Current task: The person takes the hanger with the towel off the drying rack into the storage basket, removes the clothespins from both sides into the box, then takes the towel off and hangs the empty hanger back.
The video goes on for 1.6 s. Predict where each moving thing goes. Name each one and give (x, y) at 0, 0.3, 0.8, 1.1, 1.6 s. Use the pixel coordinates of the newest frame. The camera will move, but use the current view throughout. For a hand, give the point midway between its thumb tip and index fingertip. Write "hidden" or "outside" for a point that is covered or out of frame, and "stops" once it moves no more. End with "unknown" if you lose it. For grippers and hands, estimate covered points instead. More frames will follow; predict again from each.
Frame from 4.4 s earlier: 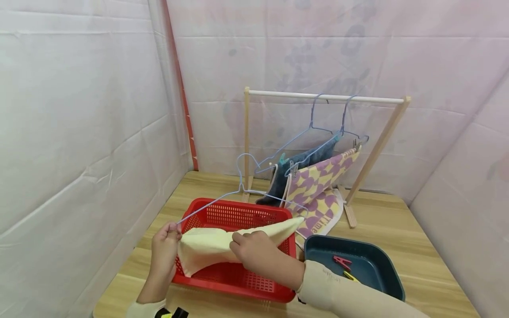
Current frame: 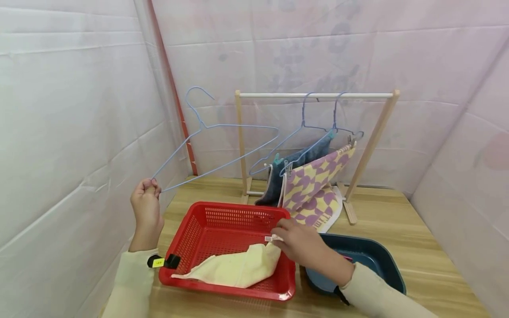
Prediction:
blue wire hanger: (210, 140) (213, 141) (223, 142) (226, 141) (233, 140)
left hand: (156, 184) (159, 181) (173, 176) (176, 174) (184, 172)
right hand: (281, 244) (301, 215) (331, 177) (354, 148) (383, 102)

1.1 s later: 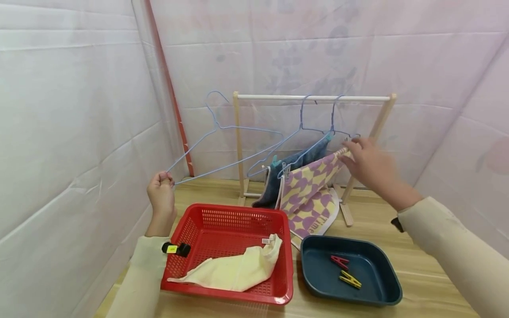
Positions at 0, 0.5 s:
right hand: (352, 151) (380, 105)

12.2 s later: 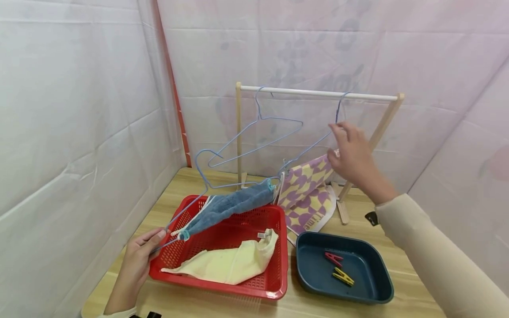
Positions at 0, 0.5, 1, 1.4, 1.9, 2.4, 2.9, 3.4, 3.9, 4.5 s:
blue wire hanger: (215, 199) (221, 202) (224, 204) (225, 205) stops
teal clothespin: (271, 186) (275, 191) (281, 199) (282, 203) (284, 211) (285, 214) (285, 211) (291, 216) (317, 234) (342, 247)
teal clothespin: (185, 236) (187, 239) (190, 242) (190, 243) stops
left hand: (169, 233) (170, 236) (172, 237) (173, 237) (176, 238) (177, 239) (179, 236) stops
right hand: (341, 135) (309, 178) (293, 204) (292, 210) (292, 218) (293, 223) (293, 224) (301, 226) (324, 240) (349, 255)

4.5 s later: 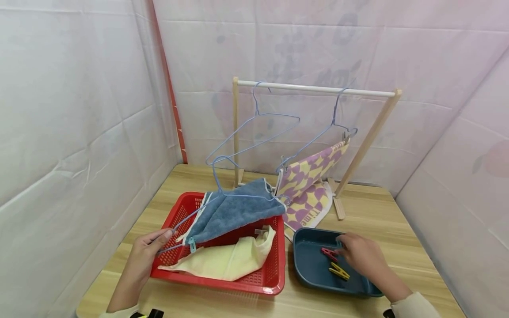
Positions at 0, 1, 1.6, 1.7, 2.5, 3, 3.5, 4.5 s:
blue wire hanger: (227, 204) (226, 204) (227, 204) (228, 204) (228, 203) (228, 201) (231, 197) (236, 197)
teal clothespin: (340, 243) (342, 259) hidden hidden hidden hidden (344, 264) (344, 264)
teal clothespin: (192, 245) (192, 244) (192, 244) (193, 244) (193, 244) (194, 243) (198, 238) (200, 233)
left hand: (178, 233) (178, 233) (176, 233) (176, 233) (178, 233) (180, 231) (185, 226) (190, 225)
right hand: (346, 251) (354, 268) (340, 260) (337, 259) (293, 245) (264, 242) (235, 238) (207, 244)

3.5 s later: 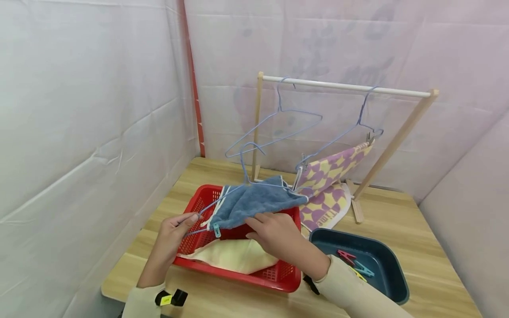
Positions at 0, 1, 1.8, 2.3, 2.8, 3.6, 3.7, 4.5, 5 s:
teal clothespin: (216, 231) (219, 226) (222, 227) (224, 228) (230, 226) (287, 228) (299, 230) (348, 235) (357, 251)
left hand: (204, 218) (209, 217) (211, 217) (213, 216) (213, 216) (214, 216) stops
right hand: (253, 233) (226, 237) (227, 234) (228, 233) (236, 234) (300, 233) (308, 233) (354, 240) (373, 263)

